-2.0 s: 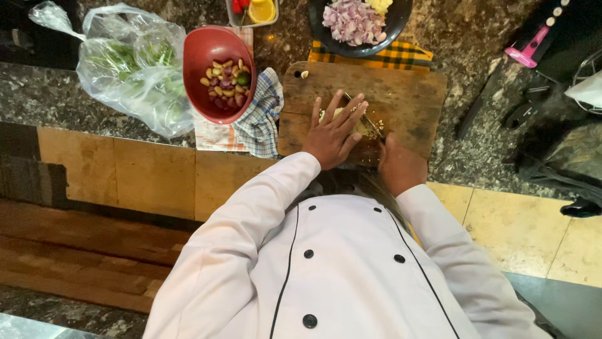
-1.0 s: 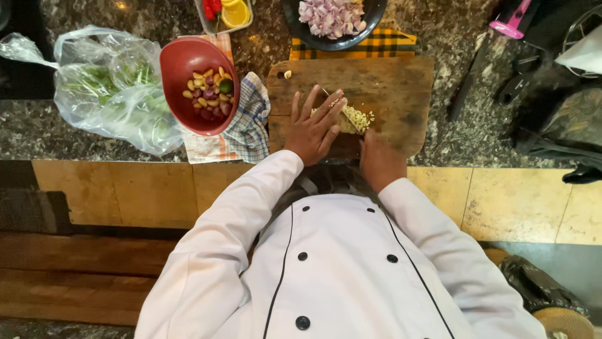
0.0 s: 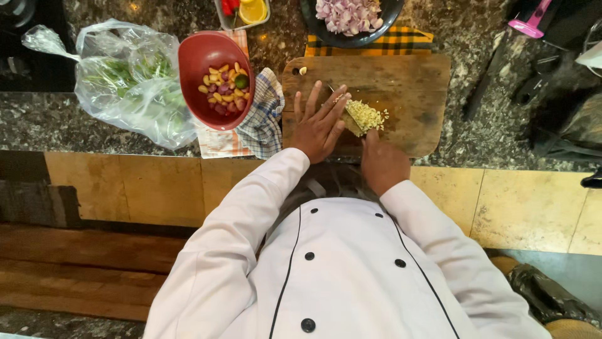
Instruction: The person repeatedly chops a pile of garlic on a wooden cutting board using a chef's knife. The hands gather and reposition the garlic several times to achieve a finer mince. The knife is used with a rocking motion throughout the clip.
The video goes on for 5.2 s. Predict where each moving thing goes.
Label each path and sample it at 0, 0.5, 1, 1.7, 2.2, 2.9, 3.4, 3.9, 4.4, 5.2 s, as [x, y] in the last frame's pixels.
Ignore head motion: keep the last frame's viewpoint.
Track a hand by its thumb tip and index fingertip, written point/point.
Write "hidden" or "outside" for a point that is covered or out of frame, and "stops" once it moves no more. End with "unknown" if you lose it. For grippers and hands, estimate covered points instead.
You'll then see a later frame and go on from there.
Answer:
chef's knife with black handle: [358, 128] [355, 128] [351, 127] [341, 128] [335, 128] [329, 130] [322, 131] [333, 129] [341, 126] [360, 115]
pile of minced garlic: [364, 118] [362, 119] [360, 117] [357, 116] [351, 115] [348, 116] [344, 117] [348, 115] [353, 115] [350, 122]
left hand: [344, 122]/[348, 94] [337, 122]/[343, 95] [330, 121]/[336, 93] [322, 123]/[327, 95] [316, 119]/[323, 92] [306, 123]/[315, 98] [304, 125]/[311, 99] [311, 128]/[315, 100] [322, 128]/[322, 99] [334, 127]/[331, 98]
right hand: [364, 144]/[374, 139] [361, 145]/[374, 136] [358, 143]/[370, 138] [348, 148]/[358, 133] [339, 146]/[352, 142] [333, 147]/[346, 137] [326, 148]/[339, 143] [340, 144]/[349, 141] [352, 140]/[359, 137] [379, 124]/[378, 120]

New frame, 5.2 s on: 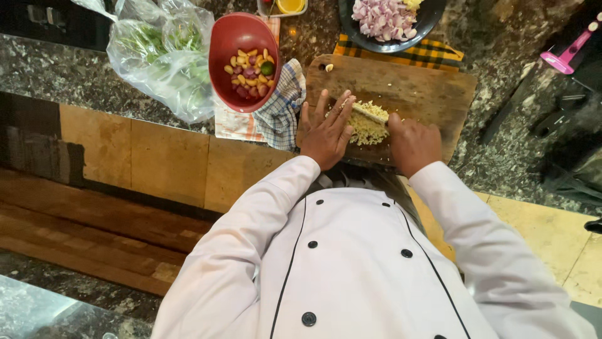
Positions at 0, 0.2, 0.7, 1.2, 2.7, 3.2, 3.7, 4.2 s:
chef's knife with black handle: [378, 120] [379, 115] [381, 110] [385, 107] [379, 122] [373, 127] [373, 132] [376, 132]
left hand: [351, 126]/[353, 98] [352, 120]/[351, 92] [354, 117]/[353, 88] [356, 112]/[358, 83] [352, 114]/[361, 87] [349, 121]/[360, 94] [352, 125]/[363, 98] [352, 128]/[359, 101]
right hand: [396, 131]/[396, 127] [398, 125]/[396, 119] [401, 117]/[403, 120] [401, 117]/[405, 119] [385, 134]/[394, 134] [379, 140]/[387, 139] [374, 147]/[388, 152] [382, 144]/[393, 148]

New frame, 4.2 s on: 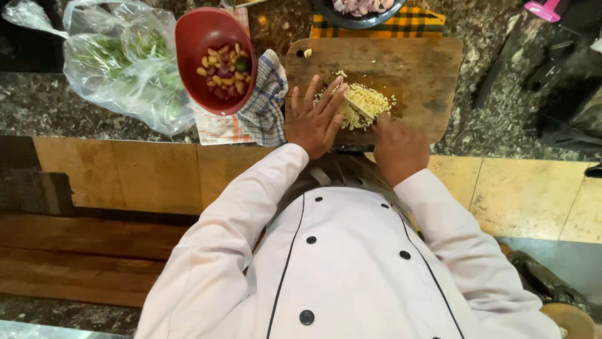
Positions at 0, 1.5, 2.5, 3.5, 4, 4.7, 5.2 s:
chef's knife with black handle: [367, 116] [387, 106] [374, 117] [354, 118] [349, 119] [337, 120] [334, 123]
left hand: [341, 116]/[345, 87] [359, 119]/[360, 87] [345, 119]/[358, 83] [321, 119]/[343, 83] [315, 119]/[336, 81] [305, 120]/[328, 85] [301, 120]/[325, 87]
right hand: [375, 128]/[386, 130] [400, 116]/[411, 117] [379, 132]/[394, 135] [356, 134]/[369, 133] [350, 133]/[366, 135] [338, 137]/[352, 137] [334, 139]/[344, 141]

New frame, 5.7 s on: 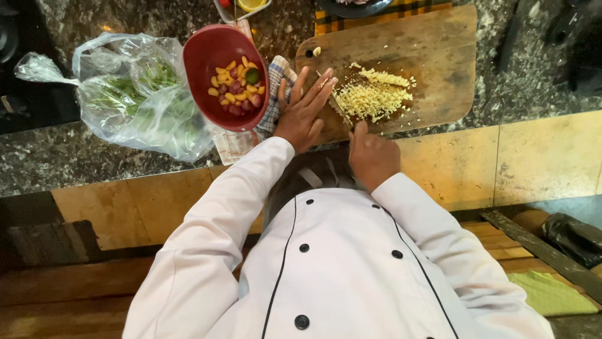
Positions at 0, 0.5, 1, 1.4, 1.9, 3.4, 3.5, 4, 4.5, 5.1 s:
chef's knife with black handle: [347, 119] [362, 117] [372, 113] [380, 118] [443, 120] [452, 96] [439, 98] [411, 100] [414, 95] [389, 118]
left hand: [317, 120]/[335, 79] [328, 128]/[341, 85] [344, 127]/[349, 86] [397, 140]/[397, 111] [381, 127]/[378, 98] [382, 104]/[377, 86] [377, 100]/[375, 98] [368, 101]/[366, 104] [365, 101]/[363, 97] [331, 102]/[330, 104]
right hand: [350, 137]/[364, 131] [374, 131]/[382, 121] [381, 126]/[393, 119] [394, 139]/[405, 122] [452, 144]/[472, 131] [463, 121]/[465, 115] [446, 121]/[451, 112] [415, 126]/[420, 117] [423, 118]/[426, 113] [412, 118]/[415, 108]

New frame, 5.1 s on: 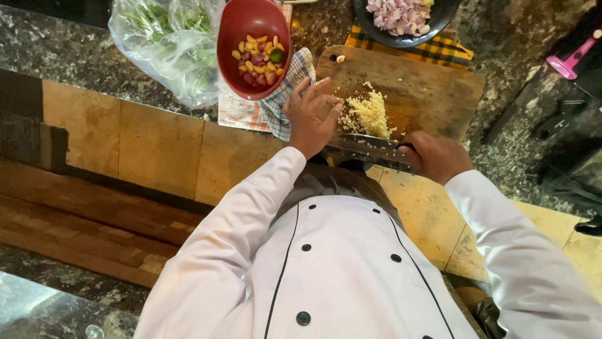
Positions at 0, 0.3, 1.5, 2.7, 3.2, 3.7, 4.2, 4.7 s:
chef's knife with black handle: [386, 142] [390, 126] [368, 134] [402, 113] [398, 118] [402, 123] stops
pile of minced garlic: [369, 114] [370, 106] [380, 107] [378, 117] [385, 115] [388, 115] stops
left hand: [341, 104]/[339, 106] [340, 108]/[338, 108] [333, 96]/[335, 94] [352, 107]/[357, 92] [368, 121]/[388, 86] [368, 126]/[391, 90] [370, 128]/[389, 90] [373, 127]/[394, 91]
right hand: [405, 149]/[411, 142] [409, 136]/[415, 128] [367, 153]/[373, 156] [420, 125]/[419, 122] [406, 132]/[416, 137] [410, 138]/[417, 134] [415, 133]/[421, 132] [417, 134]/[422, 135]

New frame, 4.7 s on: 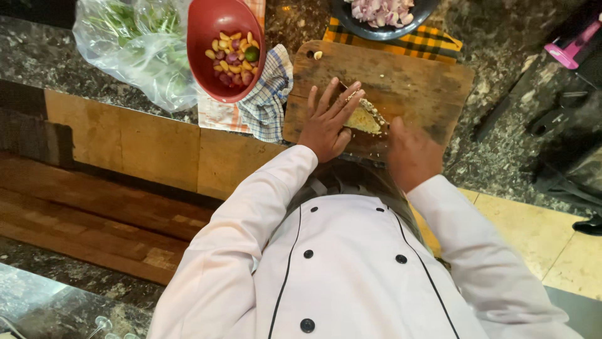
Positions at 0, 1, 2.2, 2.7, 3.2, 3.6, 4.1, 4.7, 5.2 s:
chef's knife with black handle: [382, 120] [375, 125] [383, 122] [387, 124] [383, 127] [374, 128] [371, 126] [360, 126] [359, 124]
left hand: [347, 129]/[364, 92] [343, 131]/[360, 94] [345, 131]/[363, 92] [350, 132]/[370, 95] [347, 132]/[368, 96] [343, 128]/[363, 97] [337, 126]/[358, 93] [329, 124]/[349, 92] [323, 122]/[343, 89]
right hand: [393, 135]/[399, 135] [385, 146]/[389, 130] [396, 137]/[401, 134] [397, 139]/[403, 141] [389, 145]/[400, 146] [382, 149]/[389, 150] [384, 149]/[389, 136] [372, 148]/[376, 143] [365, 142]/[374, 142]

